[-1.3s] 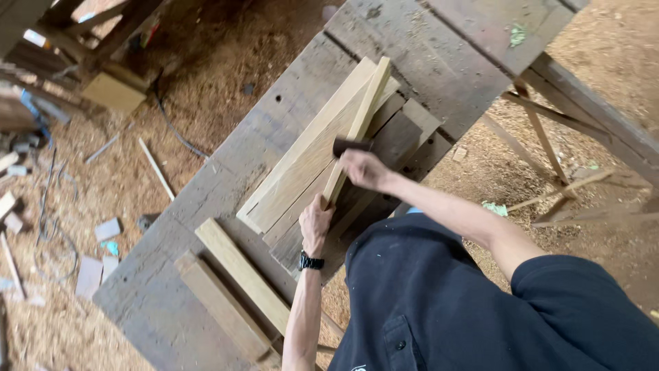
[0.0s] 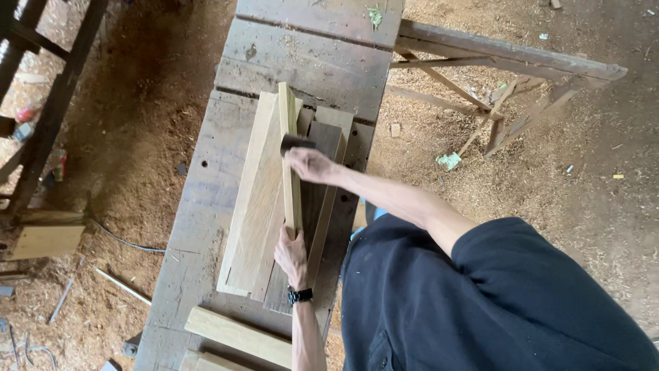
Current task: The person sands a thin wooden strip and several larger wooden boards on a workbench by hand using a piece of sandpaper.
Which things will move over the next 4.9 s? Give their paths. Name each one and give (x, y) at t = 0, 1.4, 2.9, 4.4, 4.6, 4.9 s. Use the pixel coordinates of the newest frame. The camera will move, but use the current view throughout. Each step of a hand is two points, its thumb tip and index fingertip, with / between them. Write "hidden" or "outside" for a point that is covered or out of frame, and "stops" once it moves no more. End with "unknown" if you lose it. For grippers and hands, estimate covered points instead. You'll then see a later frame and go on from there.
thin wooden strip: (289, 165) (316, 142) stops
dark brown sandpaper piece: (298, 145) (323, 120) (326, 111) (323, 85) (315, 107) (316, 111)
left hand: (299, 228)/(292, 231) (314, 203)/(305, 195) (317, 207)/(306, 194) (318, 201)/(306, 188) stops
right hand: (293, 147)/(304, 157) (309, 142)/(316, 149) (324, 116)/(332, 118) (325, 94)/(331, 98) (322, 112)/(324, 114) (320, 128)/(328, 132)

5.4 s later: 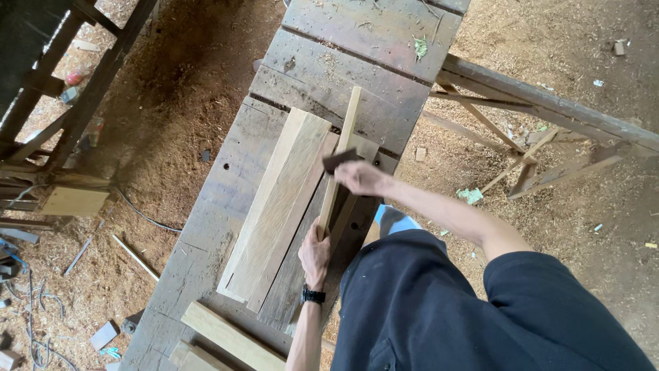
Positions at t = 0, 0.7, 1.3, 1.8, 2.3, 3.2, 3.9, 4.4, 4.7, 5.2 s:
thin wooden strip: (335, 172) (335, 164) (338, 159) (339, 162) (340, 161) (334, 167) (339, 165) (338, 167) (338, 169) (341, 174)
dark brown sandpaper piece: (341, 161) (354, 117) (354, 102) (351, 100) (358, 95) (346, 123) (363, 94) (344, 133) (313, 169) (332, 152)
right hand: (344, 163)/(347, 164) (339, 134)/(347, 140) (343, 122)/(345, 129) (343, 115)/(344, 122) (351, 108)/(351, 115) (338, 127)/(342, 132) (348, 102)/(350, 109) (337, 149)/(350, 148) (325, 179)/(326, 186) (344, 160)/(333, 161)

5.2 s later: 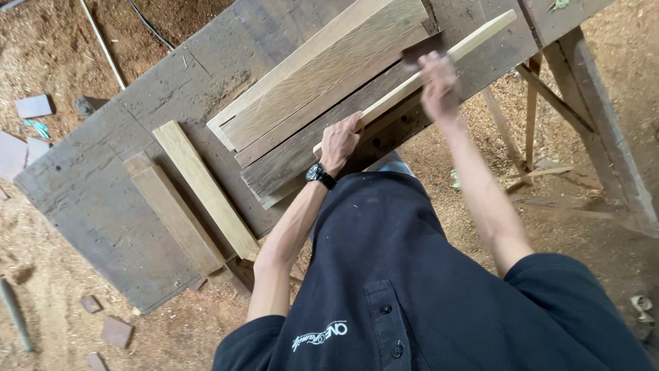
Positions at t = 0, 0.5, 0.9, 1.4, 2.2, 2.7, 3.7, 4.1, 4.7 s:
dark brown sandpaper piece: (423, 50) (441, 38) (421, 60) (418, 69) (393, 77) (396, 69) (456, 34) (417, 66) (419, 77)
right hand: (429, 68)/(416, 62) (442, 50)/(436, 46) (425, 68)/(414, 69) (429, 72)/(421, 83) (395, 85)/(392, 90) (399, 85)/(393, 91) (455, 52)/(449, 43) (426, 76)/(415, 78) (425, 75)/(415, 85)

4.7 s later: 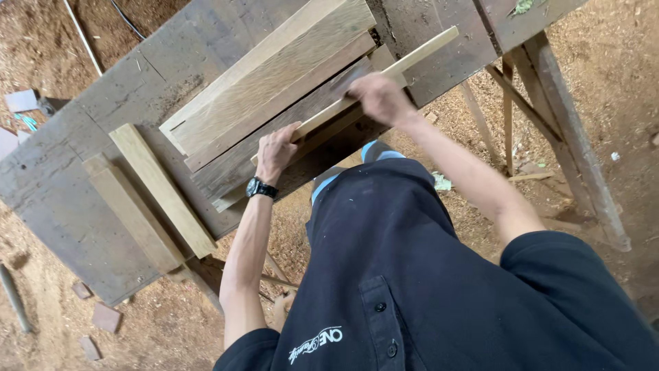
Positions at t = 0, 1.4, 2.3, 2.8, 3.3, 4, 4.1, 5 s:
thin wooden strip: (355, 95) (354, 96) (356, 90) (354, 94) (381, 90) (381, 89) (375, 92) (373, 91)
dark brown sandpaper piece: (356, 87) (382, 62) (310, 99) (325, 99) (348, 89) (346, 83) (377, 65) (333, 93)
left hand: (293, 139)/(298, 122) (296, 136)/(297, 123) (300, 131)/(295, 127) (296, 136)/(298, 120) (319, 127)/(321, 116) (321, 128)/(323, 119) (321, 128)/(320, 122) (322, 117)/(321, 120)
right hand: (361, 85)/(353, 94) (396, 58)/(394, 69) (317, 106)/(316, 112) (335, 103)/(331, 112) (366, 84)/(377, 95) (364, 85)/(379, 104) (378, 84)/(376, 98) (343, 109)/(337, 107)

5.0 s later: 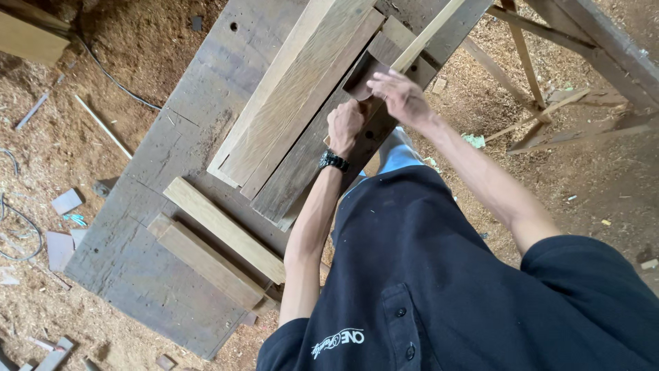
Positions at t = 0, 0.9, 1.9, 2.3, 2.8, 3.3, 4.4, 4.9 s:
thin wooden strip: (399, 65) (414, 49) (318, 95) (328, 93) (320, 100) (327, 115) (321, 115) (318, 107)
dark brown sandpaper piece: (366, 78) (367, 81) (307, 87) (286, 94) (278, 100) (272, 133) (274, 129) (276, 114)
left hand: (358, 108)/(356, 112) (361, 116)/(362, 95) (332, 92)/(319, 80) (309, 98)/(299, 87) (294, 98)/(288, 94) (288, 124)/(290, 123) (290, 126)/(282, 118) (297, 114)/(291, 108)
right hand: (379, 89)/(373, 90) (389, 90)/(374, 78) (356, 96)/(362, 81) (381, 89)/(365, 75) (379, 88)/(369, 78) (389, 93)/(369, 84) (384, 91)/(368, 82) (378, 89)/(367, 79)

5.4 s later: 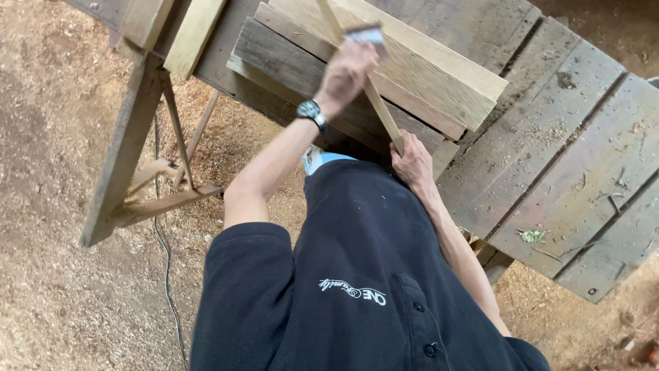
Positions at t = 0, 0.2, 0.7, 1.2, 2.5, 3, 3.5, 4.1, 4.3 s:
thin wooden strip: (367, 85) (362, 81) (363, 79) (370, 75) (380, 82) (391, 92) stops
dark brown sandpaper piece: (366, 40) (365, 33) (363, 15) outside hidden (397, 62) (380, 47) (373, 42) (373, 47)
left hand: (368, 57)/(374, 55) (343, 9)/(346, 3) (333, 10)/outside (350, 10)/(352, 1) (357, 37)/(363, 38) (377, 87)/(393, 74) (394, 58)/(382, 46) (385, 47)/(369, 30) (389, 43)/(361, 26)

